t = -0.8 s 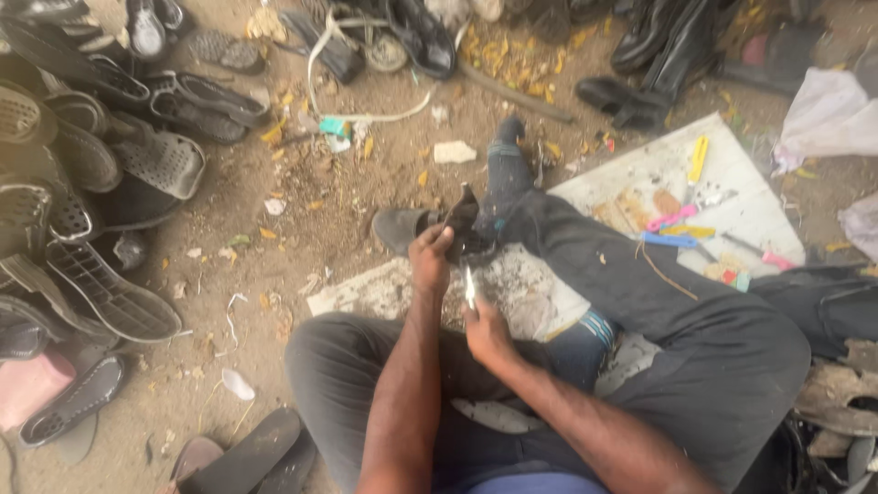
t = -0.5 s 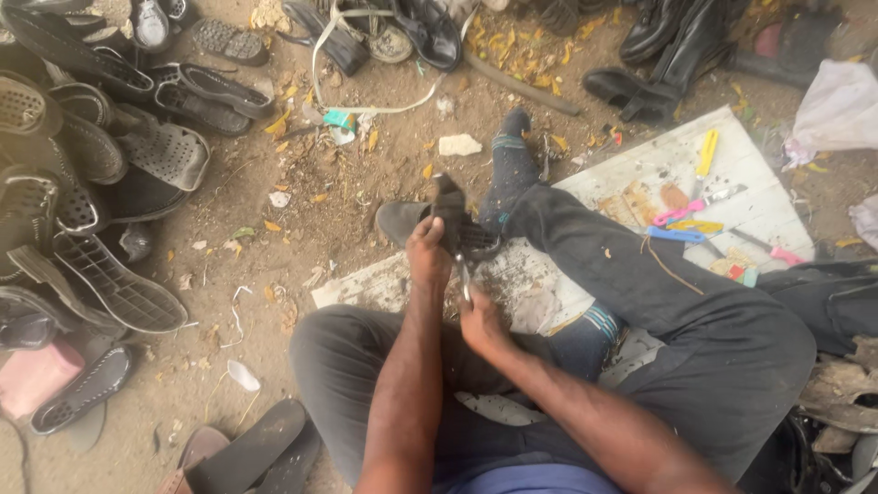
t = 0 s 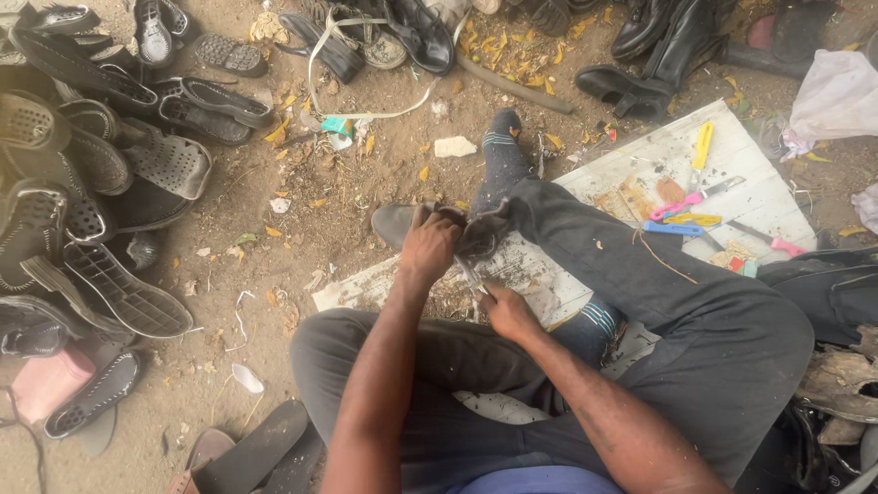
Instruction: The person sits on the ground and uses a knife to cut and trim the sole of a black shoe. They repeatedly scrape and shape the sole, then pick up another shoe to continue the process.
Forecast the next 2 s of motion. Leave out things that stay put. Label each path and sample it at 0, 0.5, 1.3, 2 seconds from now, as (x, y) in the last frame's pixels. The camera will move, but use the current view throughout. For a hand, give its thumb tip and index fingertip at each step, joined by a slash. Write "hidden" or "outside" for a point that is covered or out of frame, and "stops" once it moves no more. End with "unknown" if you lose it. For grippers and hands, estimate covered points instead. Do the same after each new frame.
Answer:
black shoe with loose sole: (447, 228) (452, 235) (444, 234) (454, 245)
knife with pale handle: (472, 277) (482, 261) (468, 283) (471, 306)
left hand: (453, 243)/(456, 237) (470, 241)/(470, 234) (462, 236)/(463, 237) (451, 268)/(451, 261)
right hand: (478, 294)/(478, 280) (480, 273)/(481, 274) (462, 291)/(464, 285) (473, 317)/(475, 315)

